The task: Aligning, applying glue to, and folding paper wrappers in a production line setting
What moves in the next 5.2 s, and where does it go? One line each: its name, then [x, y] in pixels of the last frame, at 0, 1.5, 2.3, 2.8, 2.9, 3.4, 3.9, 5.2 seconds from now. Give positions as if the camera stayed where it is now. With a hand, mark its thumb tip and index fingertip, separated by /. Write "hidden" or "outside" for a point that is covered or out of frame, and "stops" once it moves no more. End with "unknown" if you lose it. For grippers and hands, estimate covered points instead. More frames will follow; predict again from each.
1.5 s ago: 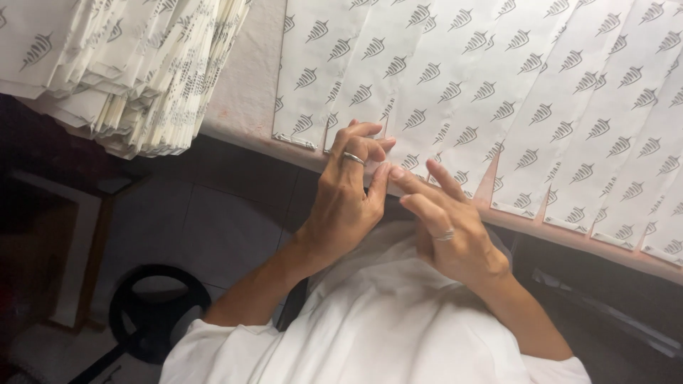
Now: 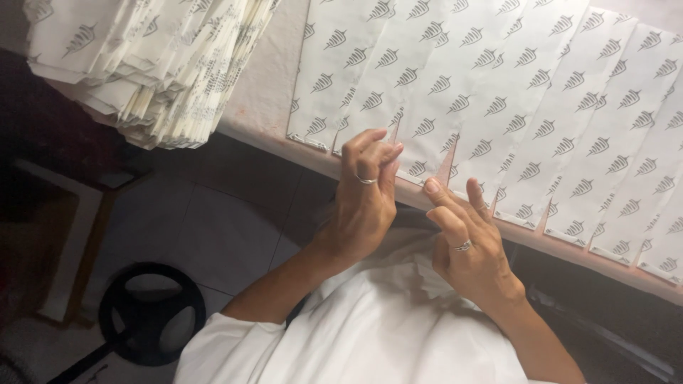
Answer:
bundle of folded leaf-print paper wrappers: [491, 117] [469, 99] [462, 101] [459, 103] [460, 102] [460, 102] [454, 101] [446, 95]
left hand: [394, 160]/[395, 145] [339, 154]/[339, 152] [342, 148]/[336, 138] [342, 143]/[337, 130] [368, 159]/[338, 129] [340, 142]/[324, 126] [302, 146]/[304, 135] [285, 124]/[280, 128]
right hand: [454, 217]/[430, 212] [375, 165]/[371, 164] [366, 172]/[358, 167] [393, 202]/[369, 191] [392, 201]/[367, 192] [365, 195]/[351, 180] [361, 190]/[357, 176] [317, 136]/[316, 148]

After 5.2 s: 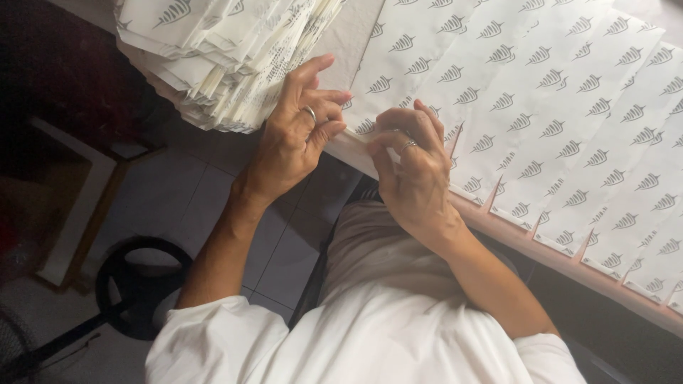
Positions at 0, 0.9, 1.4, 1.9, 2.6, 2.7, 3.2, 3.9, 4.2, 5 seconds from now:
bundle of folded leaf-print paper wrappers: [518, 112] [515, 111] [513, 112] [520, 110] [535, 129] stops
left hand: [346, 120]/[339, 123] [338, 109]/[327, 82] [339, 111]/[312, 77] [336, 110]/[315, 86] [393, 161]/[379, 141] [414, 198]/[405, 173] [384, 163]/[397, 167] [387, 153]/[395, 162] [442, 205]/[456, 205] [452, 201]/[454, 198]
right hand: [377, 137]/[374, 149] [391, 184]/[369, 169] [382, 175]/[372, 166] [387, 189]/[372, 179] [452, 219]/[457, 213] [443, 218]/[447, 215] [441, 185]/[437, 178] [531, 271]/[525, 262] [498, 251]/[488, 251] [571, 262]/[550, 252]

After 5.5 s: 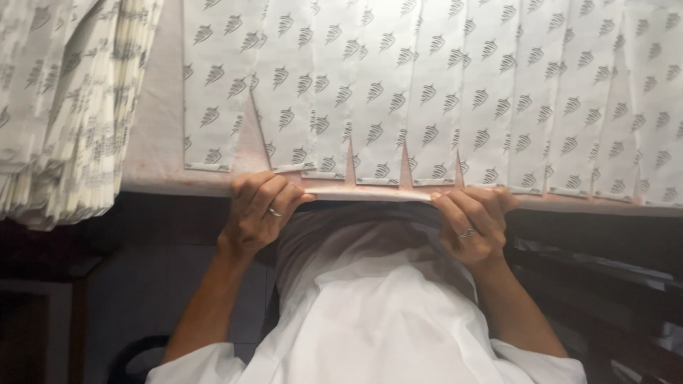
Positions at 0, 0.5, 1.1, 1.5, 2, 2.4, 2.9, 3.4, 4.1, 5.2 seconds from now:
bundle of folded leaf-print paper wrappers: [422, 85] [422, 85] [403, 88] [412, 82] [441, 82] [454, 79] [458, 78] [454, 76] [403, 54] [409, 64]
left hand: [308, 194]/[299, 188] [257, 177]/[237, 176] [225, 79]/[166, 48] [304, 64]/[241, 20] [400, 87]/[349, 33] [447, 95]/[394, 43] [467, 98]/[410, 45] [471, 101]/[421, 69] [426, 76]/[384, 43] [394, 112]/[341, 61]
right hand: [445, 193]/[430, 197] [663, 165]/[641, 175] [628, 140]/[669, 126] [591, 117]/[655, 116] [537, 110]/[583, 79] [528, 70]/[578, 59] [514, 63]/[547, 44] [471, 90]/[478, 61] [522, 70]/[516, 80] [487, 112]/[530, 100]

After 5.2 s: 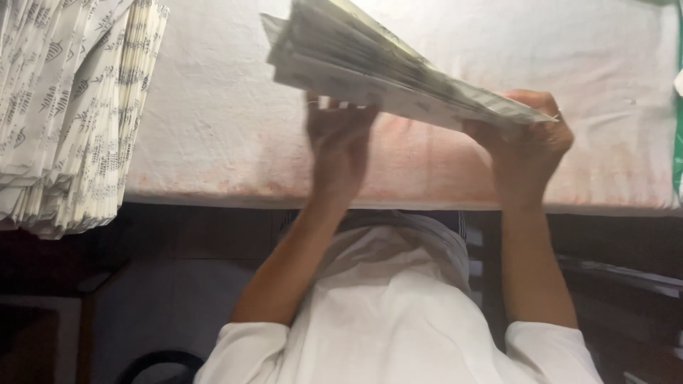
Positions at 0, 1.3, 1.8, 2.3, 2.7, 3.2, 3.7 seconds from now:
bundle of folded leaf-print paper wrappers: [400, 77] [419, 118] [418, 131] [420, 128] [407, 143] [440, 165] [364, 247]
left hand: [372, 118]/[322, 74] [370, 128]/[335, 80] [375, 130]/[341, 85] [372, 128]/[342, 86] [357, 136]/[334, 99] [344, 141]/[261, 69] [558, 325]/[537, 313]
right hand: [462, 116]/[501, 104] [551, 134]/[552, 131] [541, 134]/[556, 138] [551, 156]/[559, 108] [497, 162]/[513, 158] [557, 195]/[620, 172] [543, 298]/[540, 321]

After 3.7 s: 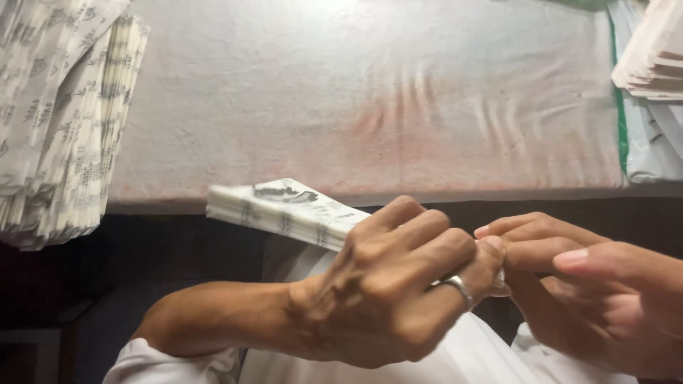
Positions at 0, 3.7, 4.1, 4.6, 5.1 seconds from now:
fanned batch of leaf-print paper wrappers: hidden hidden [34, 119] [287, 79] [307, 97]
leaf-print paper wrapper: hidden hidden hidden [359, 83] [428, 83]
right hand: [501, 261]/[500, 281] [396, 121]/[400, 115] [393, 124]/[393, 116] [386, 125]/[391, 95] [461, 138]/[462, 111]

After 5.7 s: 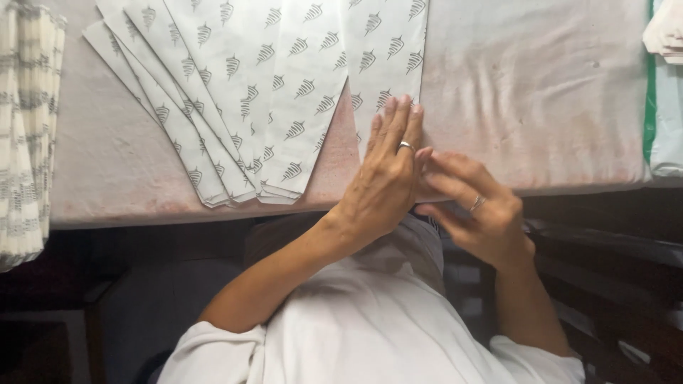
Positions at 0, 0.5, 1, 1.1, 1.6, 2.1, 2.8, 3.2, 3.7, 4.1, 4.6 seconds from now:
leaf-print paper wrapper: [386, 80] [387, 86] [393, 86] [393, 84] [392, 88] [402, 78] [615, 78] [614, 80] [608, 76] stops
leaf-print paper wrapper: [304, 85] [304, 85] [304, 85] [304, 85] [304, 85] [304, 85] [304, 85] [304, 85] [337, 82] [455, 75] [452, 82]
left hand: [426, 149]/[418, 108] [383, 204]/[389, 200] [388, 192]/[389, 189] [389, 190]/[387, 188] [375, 185]/[383, 158] [384, 188]/[399, 159] [578, 156]/[602, 135] [557, 159]/[586, 132] [331, 133]/[328, 85] [454, 120]/[439, 77] [424, 188]/[437, 174]
right hand: [418, 203]/[428, 174] [398, 196]/[396, 192] [405, 189]/[404, 188] [405, 187]/[407, 187] [416, 185]/[413, 178] [462, 175]/[454, 169] [661, 186]/[664, 169] [604, 168]/[609, 145] [597, 169]/[612, 146] [446, 192]/[456, 168] [438, 193]/[450, 174]

